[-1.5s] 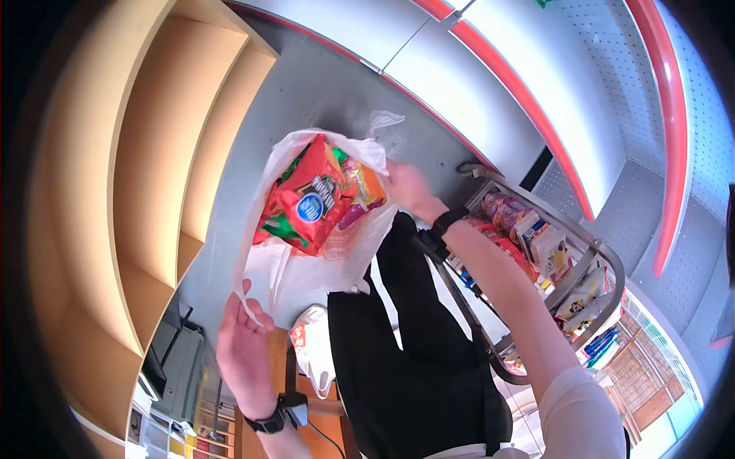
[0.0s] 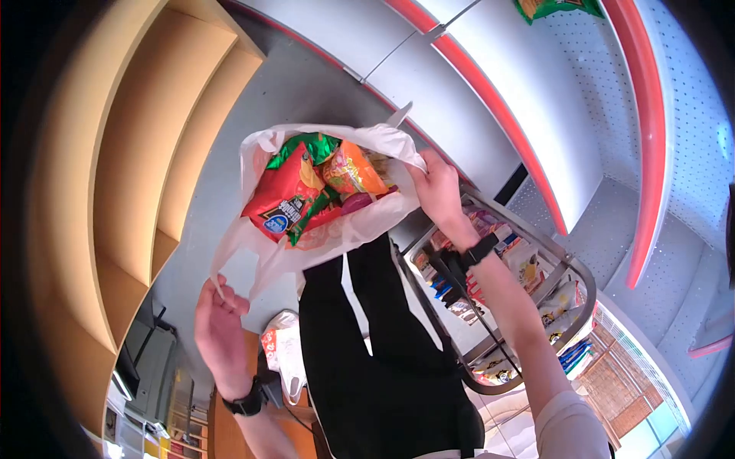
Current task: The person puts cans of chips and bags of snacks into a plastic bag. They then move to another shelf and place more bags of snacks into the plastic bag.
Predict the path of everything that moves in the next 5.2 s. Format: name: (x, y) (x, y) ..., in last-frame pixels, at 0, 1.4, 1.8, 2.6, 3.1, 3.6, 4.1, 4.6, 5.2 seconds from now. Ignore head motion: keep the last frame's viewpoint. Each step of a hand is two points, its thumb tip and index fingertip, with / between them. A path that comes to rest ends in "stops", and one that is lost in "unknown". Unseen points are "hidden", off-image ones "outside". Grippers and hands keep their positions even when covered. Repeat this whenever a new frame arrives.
white plastic bag full of snacks: (322, 195) (263, 186) (262, 180) (280, 187) (282, 220) (274, 247) (281, 314) (322, 333) (325, 370)
green bag of chips: (557, 7) outside outside (282, 244) (291, 252) (329, 242) (299, 333) (314, 380) (334, 402)
left hand: (200, 290)/(216, 277) (152, 341)/(162, 304) (155, 334)/(169, 295) (185, 352)/(219, 290) (201, 394)/(228, 330) (227, 445)/(243, 393) (247, 441)/(251, 423) (355, 406)/(328, 392) (350, 417)/(344, 414)
right hand: (410, 166)/(417, 164) outside outside (306, 244)/(271, 213) (314, 258)/(312, 214) (362, 191)/(375, 178) (304, 310)/(303, 298) (330, 401)/(326, 391) (346, 424)/(345, 420)

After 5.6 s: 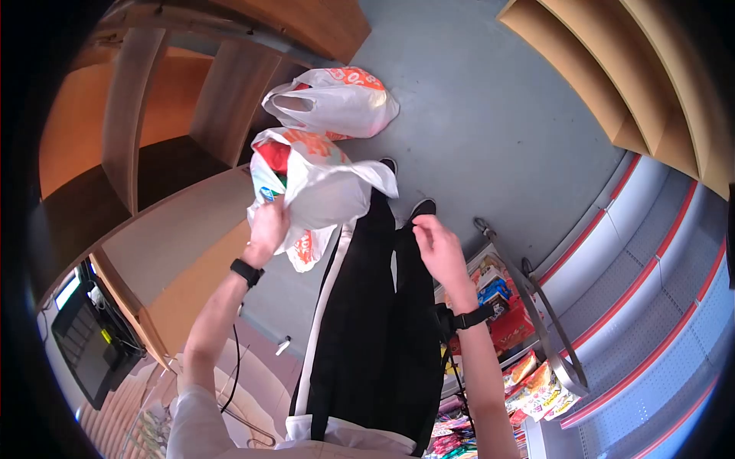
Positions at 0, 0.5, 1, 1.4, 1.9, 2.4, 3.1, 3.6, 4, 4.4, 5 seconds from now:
white plastic bag full of snacks: (312, 181) (304, 168) (320, 149) (320, 154) (323, 152) (324, 154) (320, 140) stops
green bag of chips: (271, 192) (289, 181) (302, 173) (317, 178) (318, 176) (299, 160) (303, 163) (303, 163) (303, 163) hidden hidden
white plastic bag with orange print: (308, 246) (308, 246) (308, 246) (308, 246) (308, 246) (308, 246) (308, 246) (305, 224) (293, 232) (256, 344) outside
left hand: (282, 210)/(283, 202) (269, 177)/(264, 179) (297, 151)/(295, 147) (308, 159)/(308, 155) (321, 165)/(316, 156) (330, 176)/(317, 157) (305, 244)/(301, 241) (306, 238)/(301, 238) (300, 257)/(300, 249) (220, 322)/(227, 312) (174, 420)/(173, 406)
right hand: (417, 229)/(420, 222) (447, 252)/(450, 247) (419, 265)/(420, 262) (401, 264)/(403, 261) (403, 288)/(403, 287) (401, 268)/(402, 266) (403, 272)/(403, 272) (367, 267)/(367, 267) (346, 281)/(353, 275) (317, 327)/(345, 298) (324, 425)/(334, 416)

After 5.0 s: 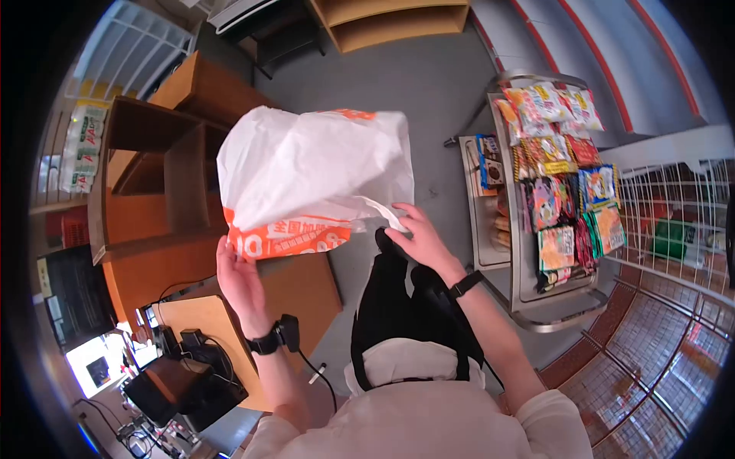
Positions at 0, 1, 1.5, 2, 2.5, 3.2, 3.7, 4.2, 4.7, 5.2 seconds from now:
white plastic bag with orange print: (316, 178) (438, 342) (474, 367) (530, 400) (580, 390) (634, 330) (620, 288) (605, 262) (599, 263) (576, 262)
left hand: (227, 245)/(229, 232) (404, 355)/(407, 348) (414, 323)/(423, 311) (488, 367)/(486, 364) (589, 362)/(583, 358) (625, 324)/(626, 312) (608, 296)/(609, 283) (596, 265)/(595, 252) (601, 265)/(601, 259) (601, 270)/(602, 259)
right hand: (391, 231)/(399, 227) (417, 397)/(427, 394) (505, 425)/(502, 427) (539, 446)/(535, 449) (577, 416)/(575, 419) (639, 350)/(640, 352) (629, 301)/(632, 302) (618, 269)/(621, 270) (605, 257)/(604, 252) (586, 268)/(583, 256)

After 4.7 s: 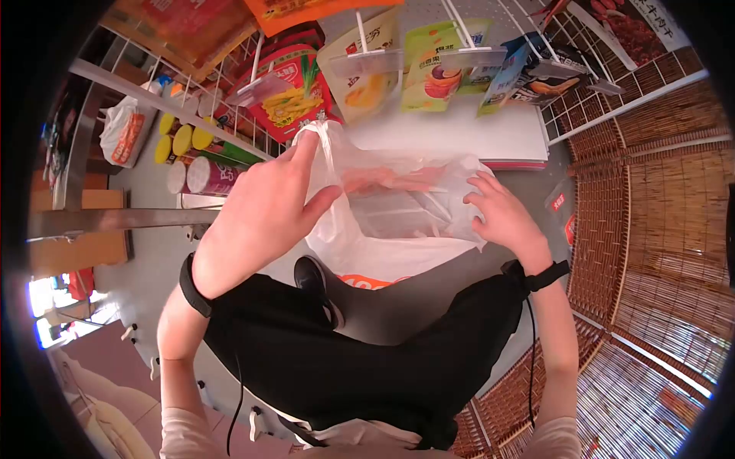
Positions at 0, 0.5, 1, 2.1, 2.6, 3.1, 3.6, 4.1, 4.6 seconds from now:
white plastic bag with orange print: (393, 212) (383, 232) (387, 239) (399, 226) (385, 230) (392, 232) (398, 235) (394, 245) (394, 245)
red snack pouch: (287, 98) (287, 98) (287, 98) (287, 98) (287, 98) (291, 105) (290, 118) (340, 168) (393, 159)
left hand: (328, 194)/(308, 159) (318, 217)/(316, 161) (389, 236)/(403, 221) (281, 117)/(281, 103) (267, 123)/(235, 95) (268, 106)/(248, 98) (267, 110)/(263, 102) (312, 157)/(316, 146) (328, 136)/(330, 127)
right hand: (477, 220)/(471, 203) (425, 255)/(418, 221) (448, 210)/(441, 196) (467, 202)/(463, 184) (414, 197)/(415, 182) (399, 198)/(401, 185) (412, 196)/(414, 182) (394, 204)/(409, 161) (385, 203)/(387, 180)

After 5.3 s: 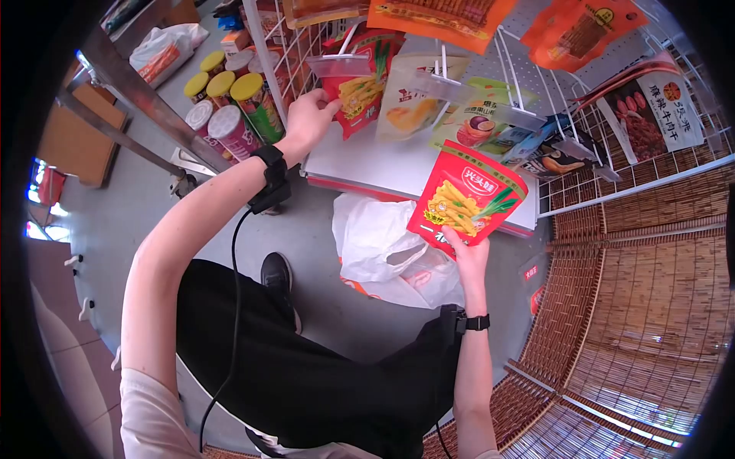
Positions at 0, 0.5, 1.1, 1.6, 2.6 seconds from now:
white plastic bag with orange print: (393, 252) (393, 252) (393, 252) (393, 252) (442, 275)
red snack pouch: (465, 201) (477, 203) (460, 199) (497, 221) (484, 283)
red snack pouch: (359, 90) (353, 119) (410, 193) (449, 235) (482, 274)
left hand: (339, 101)/(330, 103) (330, 115)/(321, 120) (396, 183)/(394, 183) (428, 232)/(417, 221) (405, 268)/(417, 270)
right hand: (446, 228)/(453, 215) (457, 228)/(462, 216) (448, 219)/(442, 196) (484, 247)/(490, 222) (500, 290)/(499, 288)

